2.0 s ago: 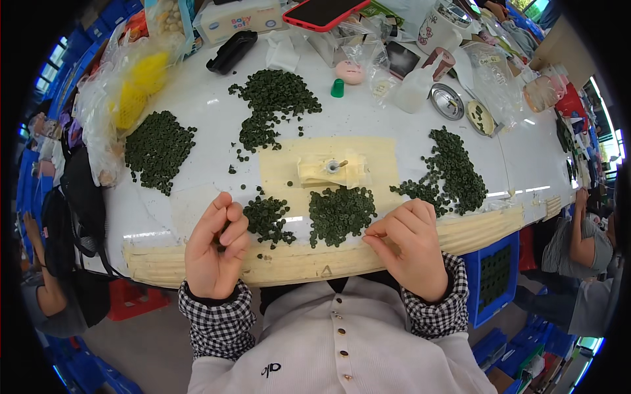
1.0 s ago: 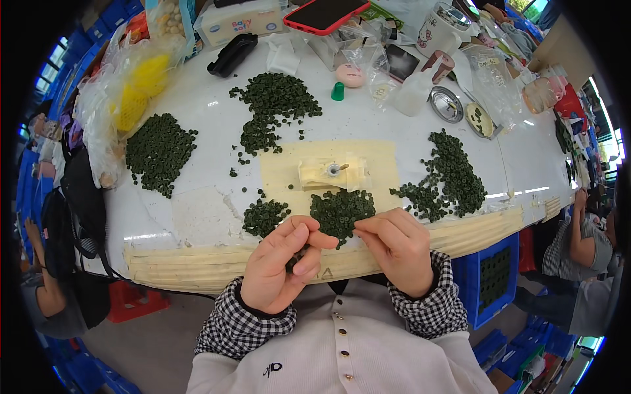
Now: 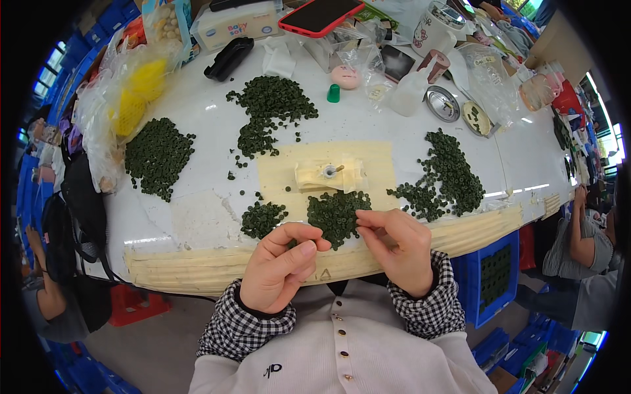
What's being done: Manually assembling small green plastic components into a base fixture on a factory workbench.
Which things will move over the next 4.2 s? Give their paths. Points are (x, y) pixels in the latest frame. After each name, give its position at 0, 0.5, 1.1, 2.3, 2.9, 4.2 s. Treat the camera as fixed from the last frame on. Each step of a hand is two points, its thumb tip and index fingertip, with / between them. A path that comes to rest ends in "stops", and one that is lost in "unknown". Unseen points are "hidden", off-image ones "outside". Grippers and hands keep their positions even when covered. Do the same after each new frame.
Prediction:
handful of small green plastic parts: (293, 245) (294, 246) (296, 247) (300, 248) (302, 250) (292, 263)
small green plastic disc: hidden (355, 234) (341, 225) (334, 242) (334, 247) (334, 252)
left hand: (305, 246)/(315, 231) (308, 248)/(315, 233) (310, 242)/(325, 229) (323, 245)/(329, 235) (322, 247)/(331, 237) (328, 258)/(331, 251)
right hand: (367, 229)/(366, 216) (366, 236)/(365, 226) (357, 238)/(349, 226) (345, 243)/(348, 237) (341, 253)/(344, 243) (346, 254)/(345, 246)

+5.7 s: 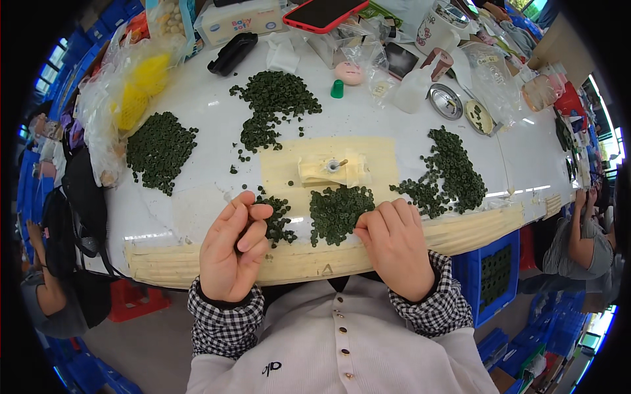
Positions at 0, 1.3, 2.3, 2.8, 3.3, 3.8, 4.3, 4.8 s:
handful of small green plastic parts: (240, 246) (289, 258) (299, 249) (297, 248) (294, 248) (298, 250) (301, 253) (296, 254)
small green plastic disc: hidden (351, 239) (330, 251) (328, 249) (336, 242) (333, 240) (335, 250) (336, 248)
left hand: (235, 209)/(250, 196) (297, 227)/(318, 216) (320, 249)/(317, 243) (313, 244)/(326, 241) (314, 240)/(326, 241) (318, 237)/(327, 244) (323, 244)/(330, 255) (325, 248)/(333, 249)
right hand: (362, 232)/(369, 226) (357, 241)/(356, 232) (334, 254)/(341, 252) (338, 253)/(341, 248) (343, 249)/(346, 240) (342, 245)/(346, 239) (344, 258)/(346, 246) (342, 253)/(349, 243)

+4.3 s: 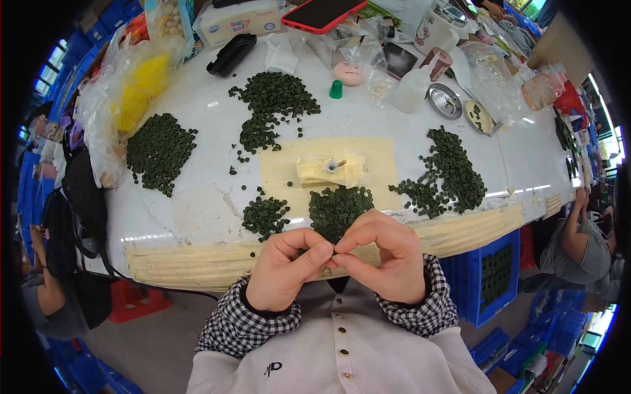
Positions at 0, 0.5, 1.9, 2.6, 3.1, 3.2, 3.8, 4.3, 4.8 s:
handful of small green plastic parts: (301, 253) (296, 254) (280, 253) (239, 248) (275, 261) (285, 261) (302, 259) (307, 255) hidden
small green plastic disc: (334, 250) (336, 248) (320, 240) hidden hidden hidden hidden hidden hidden
small green plastic disc: hidden hidden hidden hidden hidden hidden (352, 236) (336, 249) (339, 244)
left hand: (323, 244)/(330, 255) (325, 249)/(332, 249) (310, 244)/(314, 236) (238, 210)/(249, 195) (276, 217)/(302, 210) (290, 223)/(317, 208) (299, 218)/(322, 240) (293, 217)/(319, 261) (308, 221)/(336, 254)
right hand: (343, 258)/(345, 246) (341, 254)/(349, 244) (349, 242)/(349, 230) (354, 238)/(354, 231) (369, 238)/(361, 223) (369, 235)/(362, 223) (359, 238)/(364, 234) (344, 252)/(349, 245) (333, 263)/(329, 243)

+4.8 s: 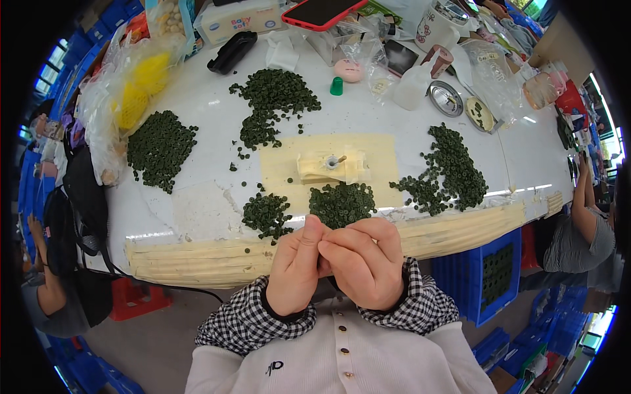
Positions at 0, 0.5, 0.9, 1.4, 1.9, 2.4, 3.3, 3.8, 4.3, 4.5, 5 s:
handful of small green plastic parts: hidden hidden hidden (301, 248) (298, 250) (299, 256) (298, 255) (293, 255) (240, 227) (233, 227) (231, 220)
small green plastic disc: (339, 241) (343, 235) (339, 244) (339, 240) (339, 244) (342, 255) (338, 250) (336, 247) (269, 211) hidden hidden
left hand: (308, 217)/(336, 251) (325, 234)/(343, 231) (326, 246)/(338, 241) (326, 244)/(333, 237) (331, 250)/(335, 243) (335, 259)/(340, 254) (332, 252)/(337, 249) (329, 250)/(330, 246) (265, 217)/(268, 217) (258, 216)/(259, 217) (254, 207)/(252, 212)
right hand: (333, 260)/(329, 240) (349, 236)/(355, 233) (347, 243)/(352, 238) (346, 244)/(347, 235) (348, 250)/(349, 240) (349, 260)/(352, 247) (350, 253)/(349, 241) (346, 247)/(346, 238) outside outside outside

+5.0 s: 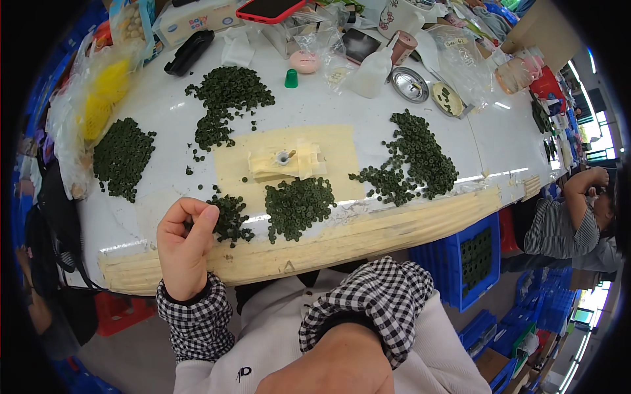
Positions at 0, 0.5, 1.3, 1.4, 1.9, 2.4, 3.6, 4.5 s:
handful of small green plastic parts: (188, 226) (186, 236) (183, 251) (197, 253) (218, 254) (224, 258) (232, 263) hidden
left hand: (210, 210)/(209, 215) (136, 205)/(139, 202) (174, 210)/(192, 188) (189, 212)/(210, 188) (219, 211)/(236, 195) (220, 212)/(242, 208) (237, 221)/(252, 216) (251, 227)/(262, 219)
right hand: outside (249, 332)/(229, 328) (278, 241)/(270, 232) (314, 231)/(312, 226) (311, 234)/(313, 227) (327, 238)/(327, 230) (333, 236)/(329, 226) (321, 236)/(323, 232)

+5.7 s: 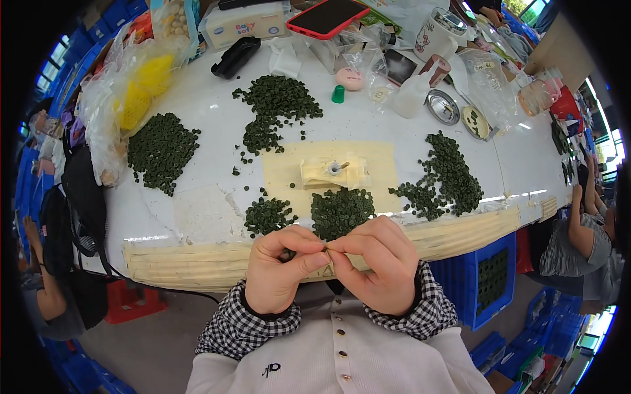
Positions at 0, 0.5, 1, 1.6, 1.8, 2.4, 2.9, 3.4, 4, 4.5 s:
handful of small green plastic parts: (287, 255) (300, 260) (297, 260) (292, 258) (291, 257) (287, 259) (286, 259) (236, 240) (230, 254) (269, 259)
small green plastic disc: (326, 248) (330, 271) (332, 262) (334, 252) (333, 252) (330, 248) (326, 248) hidden hidden hidden
left hand: (323, 262)/(316, 250) (327, 277)/(321, 261) (328, 263)/(337, 256) (326, 255)/(330, 251) (325, 254)/(329, 250) (323, 253)/(326, 245) (319, 252)/(322, 247) (265, 225)/(266, 216) (227, 215)/(240, 199) (271, 217)/(297, 202)
right hand: (341, 249)/(343, 244) (342, 275)/(338, 266) (344, 264)/(342, 249) (345, 255)/(340, 242) (344, 250)/(338, 242) (343, 250)/(338, 241) (337, 252)/(331, 243) (351, 237)/(350, 228) (321, 245)/(326, 239) (348, 233)/(346, 228)

